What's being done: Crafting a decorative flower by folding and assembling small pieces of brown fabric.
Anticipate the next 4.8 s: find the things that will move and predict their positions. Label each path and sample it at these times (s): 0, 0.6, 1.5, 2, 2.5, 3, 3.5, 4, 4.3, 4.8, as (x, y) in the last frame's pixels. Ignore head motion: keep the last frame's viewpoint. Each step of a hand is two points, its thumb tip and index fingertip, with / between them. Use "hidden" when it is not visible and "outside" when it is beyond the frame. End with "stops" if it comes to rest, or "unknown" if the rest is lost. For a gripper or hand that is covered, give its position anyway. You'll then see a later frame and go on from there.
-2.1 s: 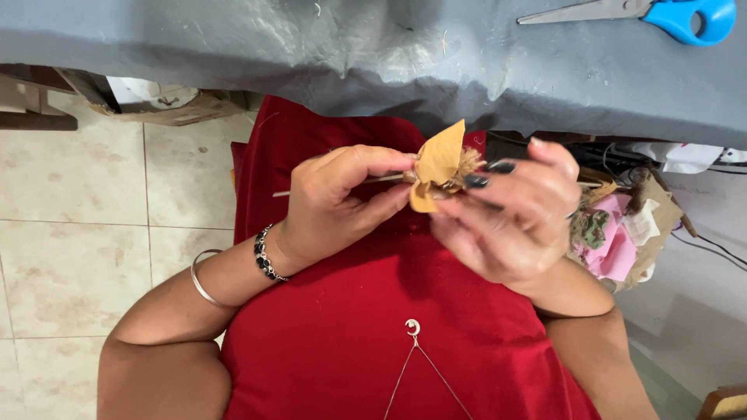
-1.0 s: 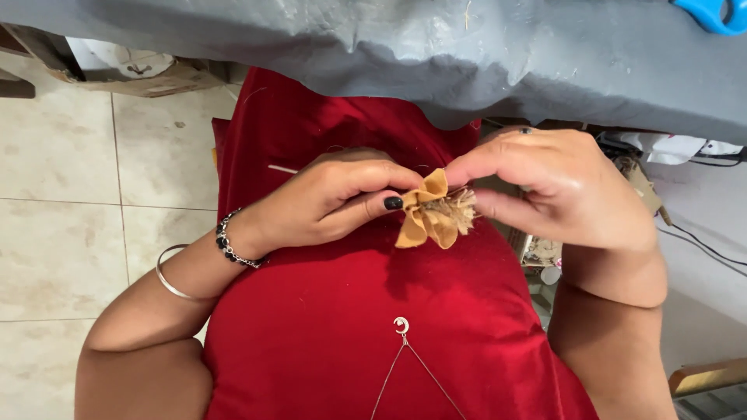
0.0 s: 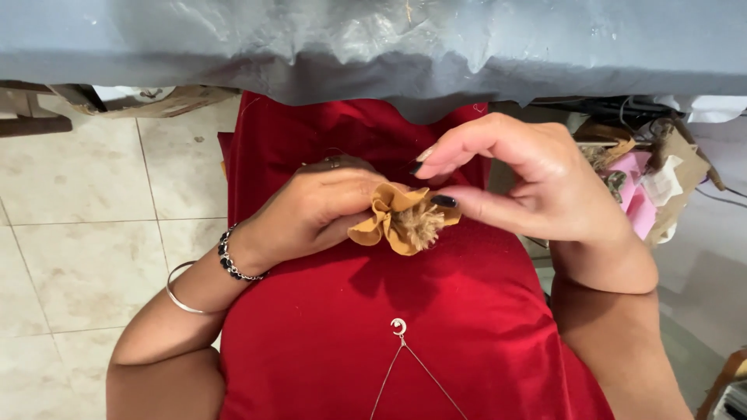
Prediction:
tan fabric flower on a stick: (404, 217) (406, 231) (406, 232) (407, 222) (411, 221) (417, 213) (414, 208) (409, 190) (412, 183) (410, 190)
left hand: (379, 222)/(404, 198) (383, 219)/(400, 211) (379, 216)/(403, 199) (383, 216)/(404, 193) (388, 218)/(403, 192) (393, 208)/(402, 192) (397, 209)/(401, 182) (387, 191)/(402, 163) (380, 187)/(388, 163) (378, 188)/(391, 164)
right hand: (440, 195)/(431, 160) (448, 196)/(434, 173) (429, 213)/(429, 217) (431, 204)/(428, 198) (425, 200)/(426, 197) (425, 221)/(437, 207) (425, 212)/(429, 178) (452, 190)/(473, 152) (435, 206)/(432, 204) (434, 203)/(451, 163)

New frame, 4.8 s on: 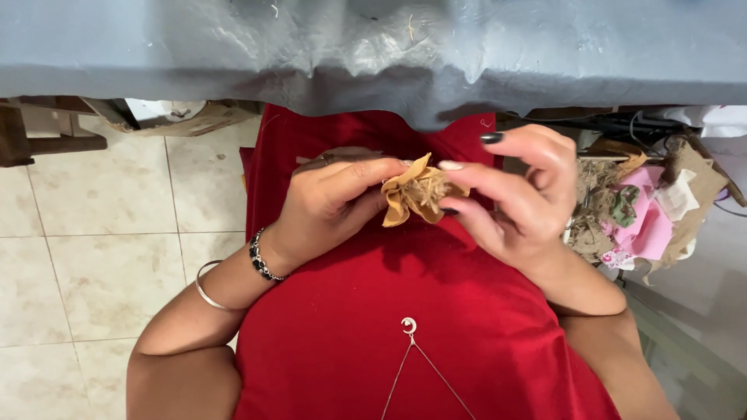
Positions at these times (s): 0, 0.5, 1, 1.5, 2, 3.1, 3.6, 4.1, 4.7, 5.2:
tan fabric flower on a stick: (418, 190) (419, 195) (420, 181) (429, 180) (433, 168) (415, 236) (364, 176) (363, 161) (399, 226) (406, 219)
left hand: (388, 190)/(401, 167) (403, 204)/(410, 174) (391, 186)/(399, 165) (401, 194)/(403, 171) (403, 188)/(408, 166) (396, 231)/(412, 214) (360, 191)/(376, 189) (357, 184)/(367, 171) (382, 209)/(391, 187) (379, 197)/(395, 184)
right hand: (440, 201)/(455, 164) (442, 191)/(444, 179) (416, 204)/(428, 214) (425, 207)/(430, 206) (426, 194)/(435, 192) (427, 199)/(422, 195) (419, 180)/(427, 183) (463, 174)/(417, 183) (424, 195)/(423, 186) (422, 196)/(420, 182)

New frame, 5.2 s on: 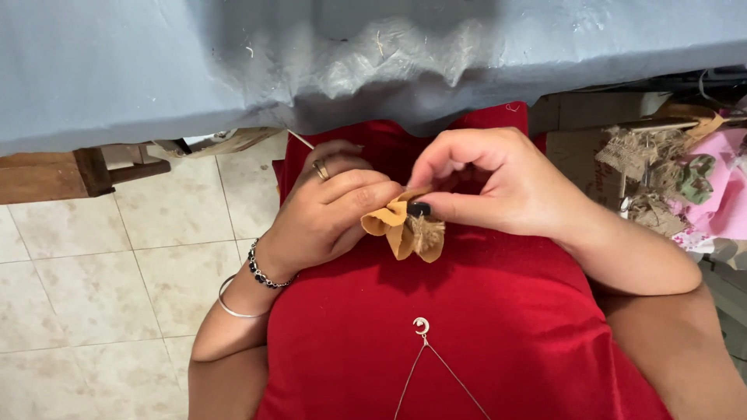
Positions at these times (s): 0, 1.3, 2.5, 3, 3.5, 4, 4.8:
tan fabric flower on a stick: (405, 226) (392, 197) (408, 194) (410, 185) (425, 169) (428, 152) (413, 162)
left hand: (378, 207)/(393, 191) (381, 205)/(378, 171) (381, 199)/(384, 176) (382, 193)/(379, 176) (392, 197)/(395, 159) (396, 202)/(394, 152) (388, 192)/(387, 155)
right hand: (418, 202)/(414, 189) (431, 210)/(444, 170) (414, 216)/(437, 223) (412, 238)/(426, 239) (424, 200)/(427, 201) (422, 200)/(441, 200) (420, 215)/(445, 221)

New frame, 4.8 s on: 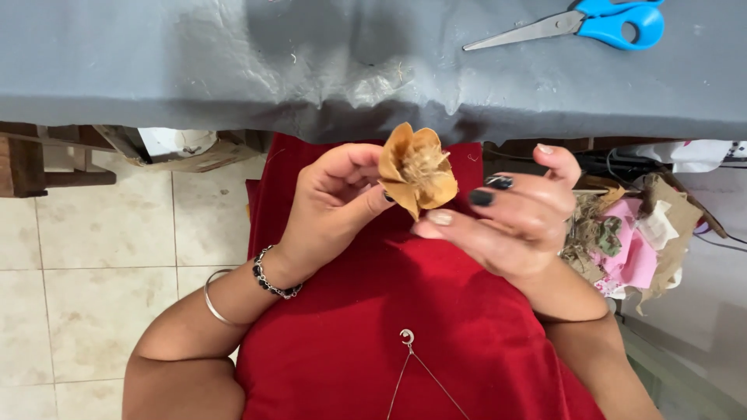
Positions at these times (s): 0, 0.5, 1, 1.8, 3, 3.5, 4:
tan fabric flower on a stick: (416, 169) (422, 173) (434, 100) (420, 202) (423, 232) (423, 230) (397, 210)
left hand: (391, 193)/(393, 162) (398, 195)/(403, 165) (416, 149)/(409, 115) (417, 210)/(403, 178) (407, 227)/(403, 214) (401, 218)/(395, 209) (383, 204)/(376, 177)
right hand: (417, 216)/(443, 218) (431, 185)/(436, 201) (457, 184)/(487, 163) (443, 204)/(464, 184) (458, 222)/(435, 178) (427, 203)/(415, 198) (448, 210)/(445, 159)

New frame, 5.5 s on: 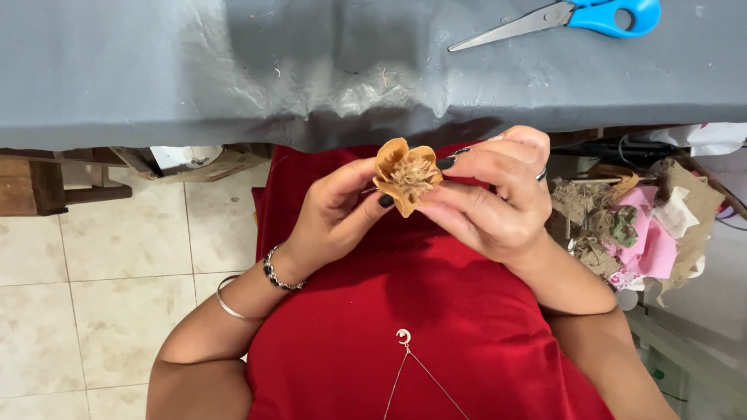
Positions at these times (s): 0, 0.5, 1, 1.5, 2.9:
tan fabric flower on a stick: (406, 175) (401, 179) (395, 174) (373, 131) (398, 162)
left hand: (388, 198)/(396, 163) (383, 195)/(395, 178) (387, 192)/(401, 179) (361, 168)/(392, 159) (381, 177)/(376, 182)
right hand: (411, 200)/(421, 189) (420, 195)/(430, 194) (418, 206)/(447, 181) (451, 159)/(470, 149) (399, 188)/(404, 181)

